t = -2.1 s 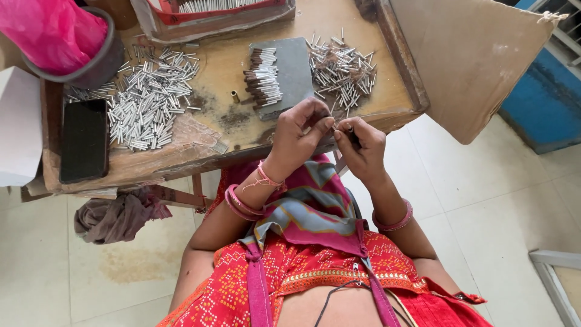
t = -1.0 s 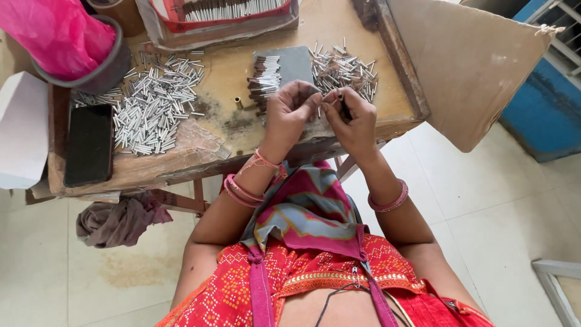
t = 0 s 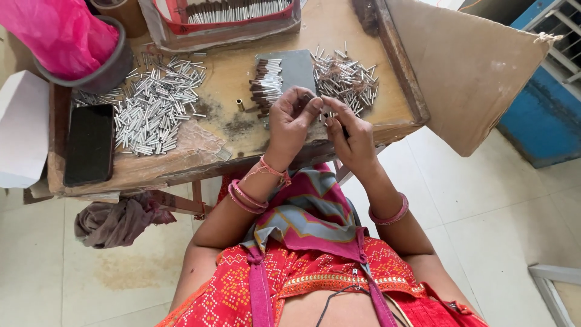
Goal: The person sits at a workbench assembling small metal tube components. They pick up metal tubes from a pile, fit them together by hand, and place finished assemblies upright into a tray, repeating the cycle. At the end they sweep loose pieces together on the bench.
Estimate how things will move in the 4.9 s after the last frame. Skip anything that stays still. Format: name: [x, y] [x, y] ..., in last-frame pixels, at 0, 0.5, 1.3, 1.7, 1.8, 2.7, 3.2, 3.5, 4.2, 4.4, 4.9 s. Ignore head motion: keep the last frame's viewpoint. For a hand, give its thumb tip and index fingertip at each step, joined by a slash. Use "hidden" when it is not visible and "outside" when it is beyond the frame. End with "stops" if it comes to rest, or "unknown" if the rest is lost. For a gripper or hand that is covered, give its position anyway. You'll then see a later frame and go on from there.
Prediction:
small dark cylindrical tool: [342, 128] [356, 132] [340, 134] [353, 116] [354, 114] [366, 109] [340, 128] [351, 139] [360, 144] [361, 146] [375, 121]
silver tube with brown bristles: [322, 108] [334, 121] [272, 85] hidden hidden hidden hidden hidden hidden hidden hidden
silver tube with brown bristles: hidden hidden [329, 130] [332, 115] [332, 117] [346, 129] [330, 114] [332, 119] [339, 131] [339, 132] [313, 108]
left hand: [318, 99]/[315, 100] [327, 116]/[327, 113] [273, 86]/[273, 80] [333, 116]/[326, 103] [330, 109]/[327, 103] [342, 126]/[341, 125] [324, 108]/[323, 105] [329, 115]/[327, 113] [333, 127]/[332, 122] [331, 127]/[331, 122] [302, 109]/[306, 101]
right hand: [331, 117]/[324, 98] [338, 126]/[343, 126] [338, 134]/[337, 127] [335, 115]/[338, 114] [334, 111]/[340, 110] [365, 110]/[353, 105] [340, 124]/[335, 110] [340, 129]/[339, 105] [343, 137]/[345, 139] [343, 139]/[345, 141] [360, 115]/[357, 121]

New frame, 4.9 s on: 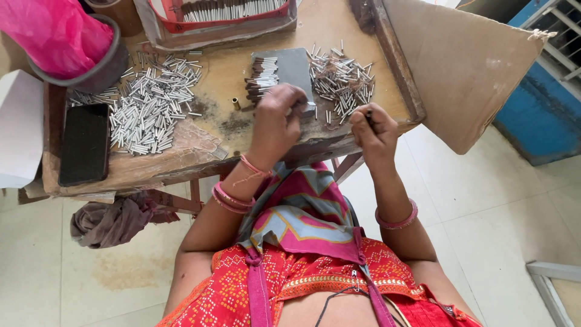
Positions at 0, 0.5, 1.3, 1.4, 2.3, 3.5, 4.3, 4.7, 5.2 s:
small dark cylindrical tool: [370, 120] [336, 115] [367, 78] [363, 81] [348, 135] [335, 135] [379, 101] [341, 121] [344, 137]
silver tube with brown bristles: [309, 106] [275, 82] hidden hidden hidden hidden hidden hidden hidden
silver tube with brown bristles: hidden hidden [346, 119] [341, 118] [327, 120] [268, 86] hidden hidden hidden
silver tube with brown bristles: hidden hidden hidden hidden hidden [326, 134] [337, 123] [326, 112] [328, 122]
left hand: [297, 107]/[302, 99] [274, 84]/[274, 76] [338, 117]/[340, 117] [334, 113]/[334, 115] [323, 115]/[321, 111] [268, 88]/[267, 79] [334, 118]/[335, 112] [320, 106]/[321, 107] [324, 115]/[323, 113]
right hand: [355, 113]/[353, 120] [328, 115]/[336, 111] [365, 81]/[361, 66] [362, 85]/[354, 73] [333, 129]/[329, 122] [336, 135]/[330, 129] [377, 102]/[364, 94] [339, 118]/[335, 108] [332, 126]/[334, 101]

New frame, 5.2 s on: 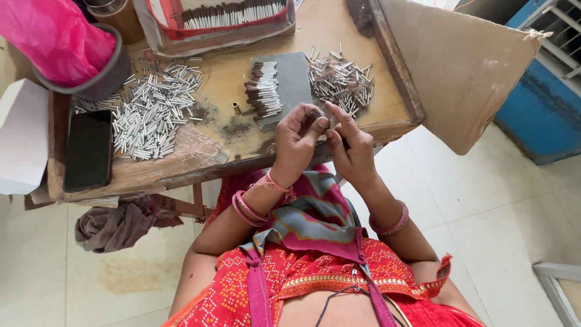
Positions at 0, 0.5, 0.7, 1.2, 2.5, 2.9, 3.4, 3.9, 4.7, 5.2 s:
small dark cylindrical tool: [342, 139] [350, 140] [350, 141] [342, 146] hidden [353, 118] [348, 129] [360, 105] [336, 134] [349, 141]
silver tube with brown bristles: hidden hidden hidden hidden hidden [330, 115] [328, 124] [340, 135] [322, 119] [329, 130]
left hand: [323, 118]/[321, 116] [324, 129]/[326, 121] [322, 127]/[322, 123] [321, 127]/[320, 126] [318, 147]/[318, 142] [324, 112]/[319, 103] [323, 127]/[322, 122] [334, 131]/[334, 132] [315, 113]/[313, 111] [322, 126]/[321, 123]
right hand: [331, 129]/[332, 103] [331, 133]/[335, 133] [331, 135]/[336, 135] [325, 140]/[329, 138] [327, 111]/[332, 109] [335, 115]/[337, 113] [333, 124]/[337, 124] [356, 105]/[352, 99] [328, 128]/[323, 107] [332, 133]/[338, 132]

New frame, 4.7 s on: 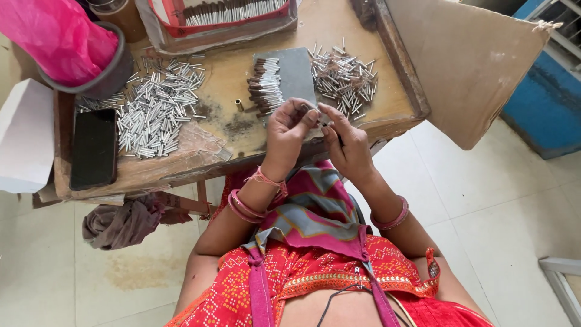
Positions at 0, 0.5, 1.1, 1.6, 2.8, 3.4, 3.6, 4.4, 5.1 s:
small dark cylindrical tool: [335, 133] [349, 139] [359, 124] [328, 110] [356, 104] [329, 138] [339, 150] [352, 149] [362, 128]
silver tube with brown bristles: [320, 117] [328, 128] [322, 126] [275, 85] hidden hidden hidden hidden hidden
silver tube with brown bristles: hidden hidden hidden [316, 105] [341, 140] [318, 126] [321, 132] [331, 139] [269, 84]
left hand: [314, 112]/[312, 109] [321, 125]/[320, 122] [318, 128]/[316, 120] [274, 89]/[277, 82] [342, 144]/[340, 141] [315, 126]/[313, 124] [319, 129]/[317, 127] [324, 134]/[323, 131] [269, 85]/[268, 77]
right hand: [326, 126]/[322, 105] [331, 131]/[337, 131] [349, 121]/[345, 126] [321, 114]/[321, 100] [350, 110]/[348, 97] [328, 137]/[323, 120] [330, 141]/[326, 121] [335, 145]/[340, 146] [361, 125]/[364, 122]

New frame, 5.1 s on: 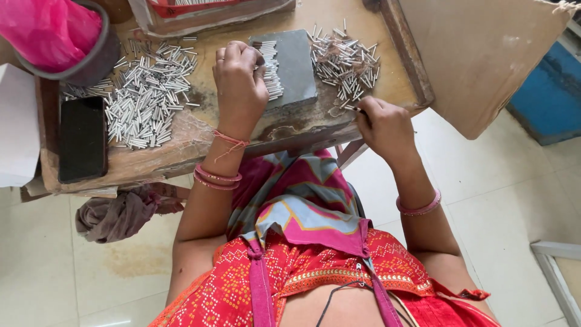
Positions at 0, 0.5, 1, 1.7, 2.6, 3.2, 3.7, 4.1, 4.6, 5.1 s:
small dark cylindrical tool: [361, 114] [347, 102] [358, 110] [331, 114] [351, 130] [353, 114] [327, 111] [346, 92] [340, 37] [366, 105]
silver tube with brown bristles: [350, 108] [325, 96] [334, 108] [321, 105] [330, 119] [325, 113] hidden hidden hidden hidden
silver tube with brown bristles: hidden hidden hidden hidden hidden hidden [316, 107] [319, 86] [326, 33] [352, 102]
left hand: [263, 69]/[262, 60] [322, 91]/[322, 90] [331, 108]/[329, 106] [313, 94]/[313, 94] [324, 117]/[323, 112] [322, 118]/[320, 111] [273, 74]/[272, 52] [273, 308]/[306, 320] outside [314, 141]/[320, 124]
right hand: [361, 111]/[363, 107] [329, 101]/[335, 99] [341, 109]/[342, 112] [334, 111]/[328, 100] [333, 123]/[336, 122] [337, 114]/[336, 116] [324, 109]/[323, 104] [333, 91]/[336, 84] [329, 41]/[329, 31] [360, 106]/[356, 96]

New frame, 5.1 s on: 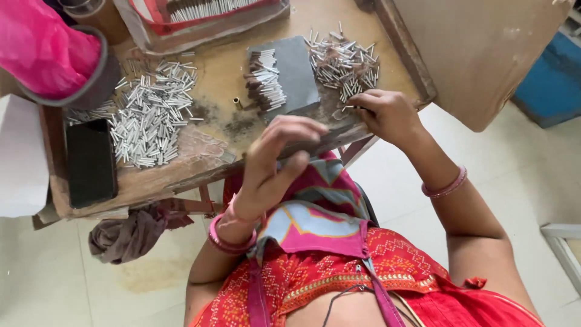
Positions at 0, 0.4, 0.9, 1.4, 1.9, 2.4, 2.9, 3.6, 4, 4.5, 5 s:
small dark cylindrical tool: [361, 109] [344, 109] [347, 107] [351, 57] [322, 116] [350, 134] [351, 135] [354, 139] [356, 135] [346, 102] [354, 78]
silver tube with brown bristles: [348, 107] [325, 106] [324, 101] [333, 112] [308, 107] [325, 124] [327, 123] [333, 131] [334, 129] [252, 73] hidden
left hand: [307, 154]/[312, 137] [318, 115]/[315, 105] [321, 101]/[320, 97] [327, 109]/[326, 108] [300, 103]/[299, 98] [316, 119]/[316, 116] [320, 121]/[320, 118] [327, 124]/[325, 121] [330, 130]/[324, 126] [251, 72]/[248, 67] [328, 98]/[338, 82]
right hand: [356, 110]/[351, 101] [332, 110]/[337, 101] [329, 102]/[331, 98] [352, 65]/[340, 56] [320, 114]/[311, 97] [333, 129]/[331, 122] [334, 132]/[338, 130] [339, 133]/[342, 134] [341, 127]/[342, 128] [340, 101]/[345, 96] [345, 80]/[343, 87]

